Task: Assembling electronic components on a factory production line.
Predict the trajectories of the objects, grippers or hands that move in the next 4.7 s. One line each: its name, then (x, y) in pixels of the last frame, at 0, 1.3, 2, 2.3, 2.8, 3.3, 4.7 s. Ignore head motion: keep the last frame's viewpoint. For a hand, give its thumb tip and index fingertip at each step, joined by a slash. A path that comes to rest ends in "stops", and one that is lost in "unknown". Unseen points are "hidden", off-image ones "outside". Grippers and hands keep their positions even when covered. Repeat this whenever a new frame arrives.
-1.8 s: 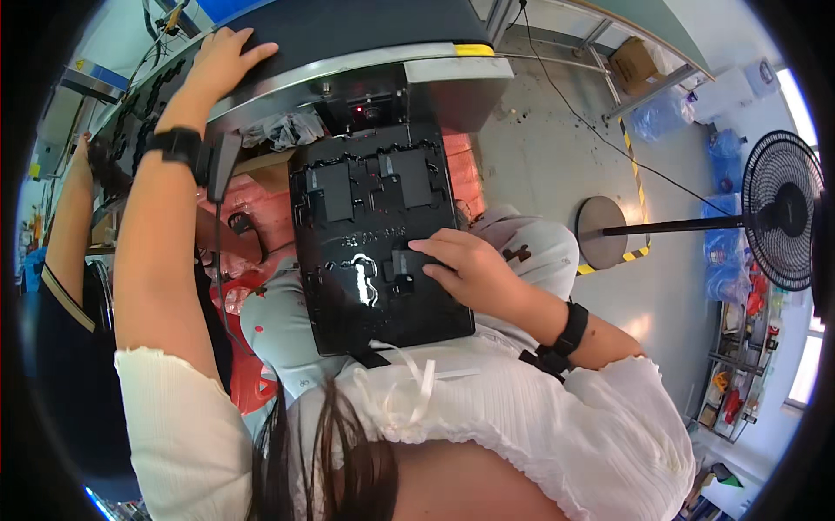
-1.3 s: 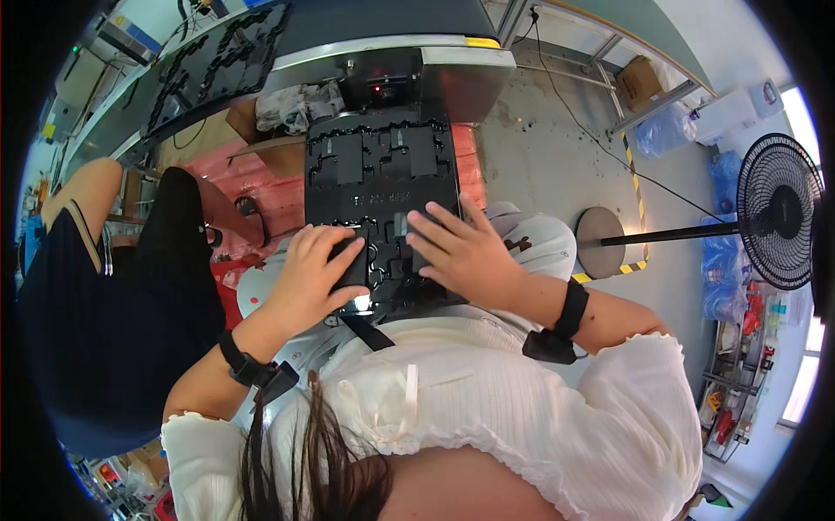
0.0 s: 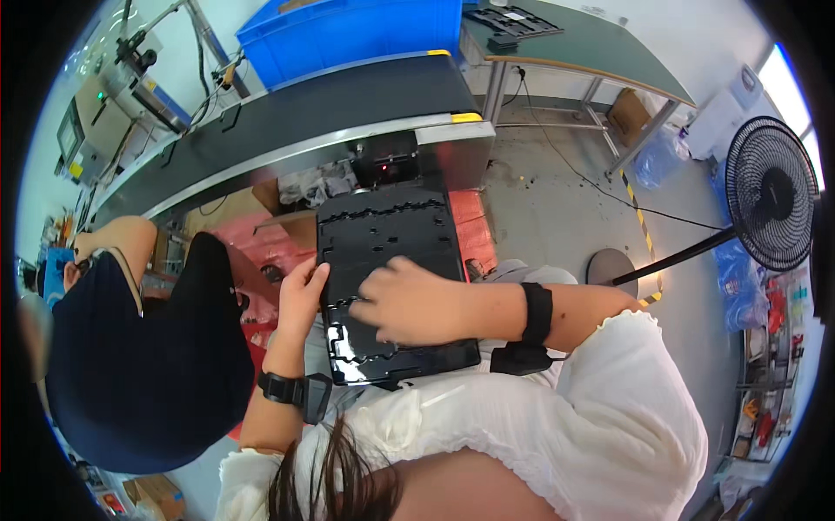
black molded plastic tray: (394, 284) (393, 259) (396, 265) stops
small flat black component: (231, 117) (344, 77) (423, 203) (423, 214) stops
small flat black component: (168, 154) (168, 154) (302, 89) (301, 101) (367, 224) stops
small flat black component: hidden (227, 102) (227, 102) (227, 102) (227, 102) (227, 102) (424, 214)
small flat black component: hidden hidden hidden (192, 115) (192, 115) (192, 115) (307, 106)
left hand: (329, 270)/(328, 259) (334, 260)/(330, 248) (309, 96)/(299, 77) (333, 112)/(310, 90) (373, 241)/(362, 212) (363, 244)/(362, 218) (328, 126)/(317, 93)
right hand: (386, 338)/(363, 311) (348, 91)/(346, 73) (428, 227)/(420, 197) (425, 262)/(418, 231) (431, 253)/(422, 225) (376, 45)/(368, 22) (434, 219)/(427, 198)

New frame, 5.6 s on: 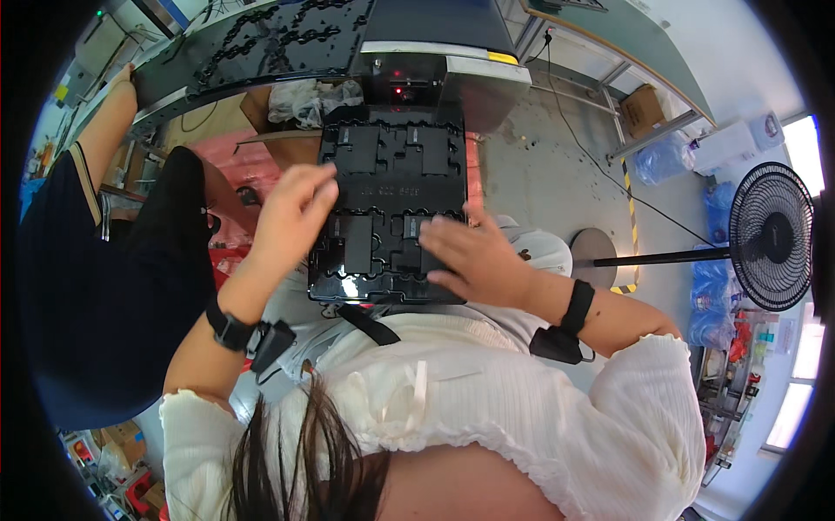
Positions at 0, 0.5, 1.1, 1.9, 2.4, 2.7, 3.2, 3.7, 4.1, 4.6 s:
black molded plastic tray: (280, 42) (327, 48) (385, 201) (394, 205) stops
small flat black component: hidden hidden outside outside outside outside (415, 133) (429, 139) (430, 148) (430, 148)
small flat black component: hidden hidden (191, 6) (191, 6) (191, 6) (191, 6) outside (358, 141) (353, 141) (358, 149)
small flat black component: hidden hidden hidden (128, 23) (128, 23) (128, 23) (128, 23) (128, 23) (128, 23) outside
left hand: (331, 189)/(332, 171) (256, 85)/(266, 91) (317, 188)/(318, 170) (334, 206)/(350, 207) (336, 194)/(314, 170) (310, 17)/outside (367, 17)/outside (369, 193)/(366, 138) (369, 180)/(367, 150) (271, 9)/outside
right hand: (437, 278)/(426, 242) (450, 258)/(445, 241) (436, 178)/(467, 155) (448, 169)/(457, 163) outside (450, 9)/outside (423, 158)/(421, 132) (418, 167)/(425, 136) outside (398, 7)/outside

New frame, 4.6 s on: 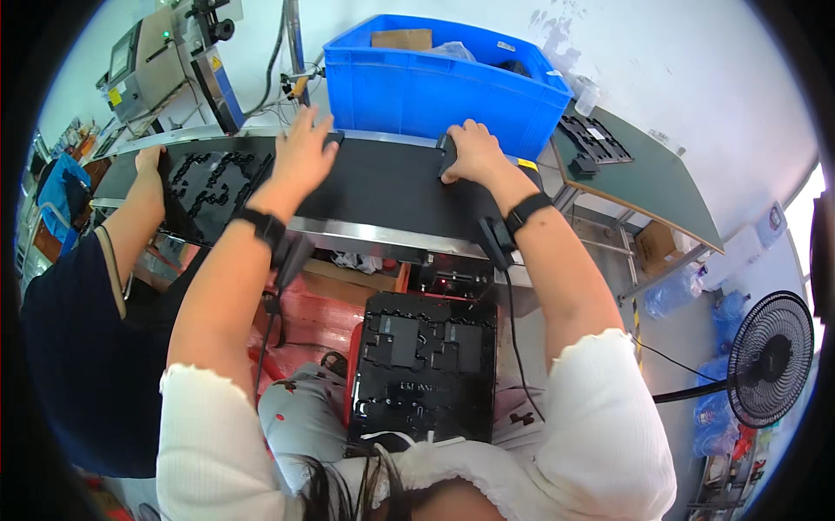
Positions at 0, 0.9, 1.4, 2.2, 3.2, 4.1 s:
black molded plastic tray: (213, 190) (213, 190) (213, 190) (420, 198) (422, 372) (422, 376)
small flat black component: (446, 155) (447, 421) (458, 424) (460, 420) hidden hidden
small flat black component: (331, 141) (413, 409) (397, 426) (394, 415) hidden hidden
small flat black component: hidden hidden hidden (298, 186) (298, 186) (489, 162)
left hand: (330, 147)/(329, 119) (400, 424)/(407, 363) (407, 447)/(407, 406) (384, 403)/(389, 377) (383, 373)/(373, 340) (386, 296)/(358, 222)
right hand: (449, 173)/(452, 142) (454, 443)/(446, 415) (463, 453)/(448, 432) (482, 257)/(474, 232) (453, 386)/(468, 346) (493, 184)/(500, 155)

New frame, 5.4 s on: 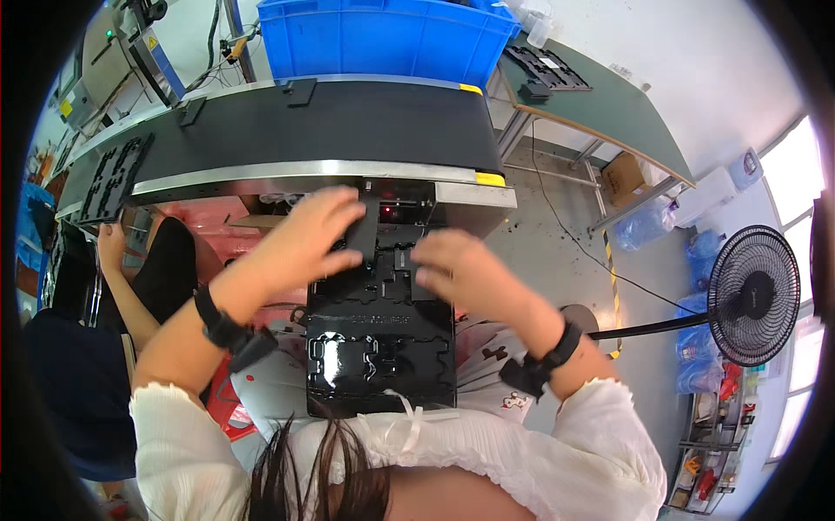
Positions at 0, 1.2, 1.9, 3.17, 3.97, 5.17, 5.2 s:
black molded plastic tray: (115, 178) (115, 178) (115, 178) (368, 330) (373, 326) (377, 315) (377, 315)
small flat black component: (363, 232) (345, 276) (345, 276) hidden hidden hidden hidden
small flat black component: (301, 92) (423, 300) (418, 369) hidden hidden hidden hidden
small flat black component: (192, 112) (290, 96) (343, 383) hidden hidden hidden hidden
small flat black component: hidden hidden hidden (243, 137) (243, 137) (428, 88) (432, 88)
small flat black component: hidden hidden hidden (143, 153) (143, 153) (277, 97) (281, 98)
left hand: (351, 260)/(361, 209) (297, 106)/(294, 81) (354, 414)/(352, 366) (287, 269)/(287, 265) (319, 295)/(307, 270) (282, 107)/(280, 71) (285, 112)/(287, 75)
right hand: (422, 280)/(416, 258) (427, 313)/(419, 292) (430, 390)/(424, 371) (486, 313)/(490, 288) (438, 296)/(444, 261) (437, 108)/(431, 82) (440, 102)/(437, 79)

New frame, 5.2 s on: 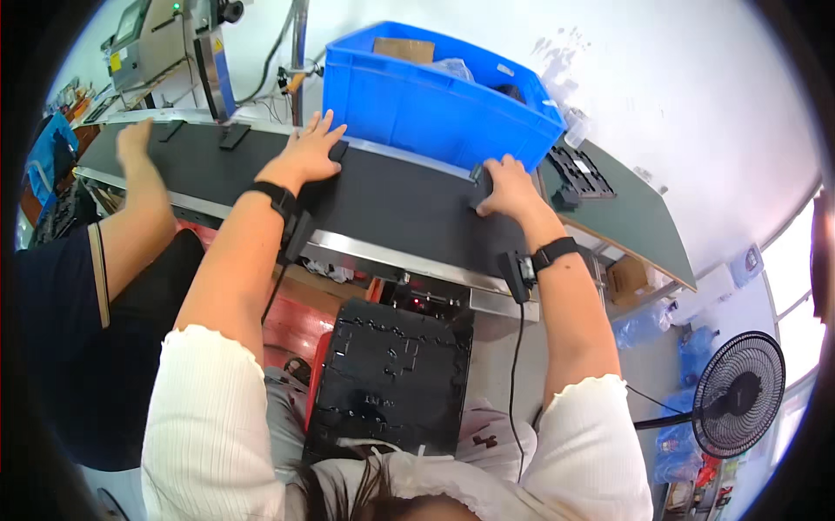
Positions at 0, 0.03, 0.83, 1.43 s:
small flat black component: (480, 186) (484, 187) (439, 356) (439, 357)
small flat black component: (335, 154) (338, 155) (378, 348) (367, 350)
left hand: (335, 163)/(340, 125) (336, 168)/(345, 131) (373, 365)/(384, 316) (383, 382)/(385, 340)
right hand: (479, 202)/(478, 174) (483, 197)/(485, 173) (430, 382)/(432, 360) (423, 176)/(423, 155)

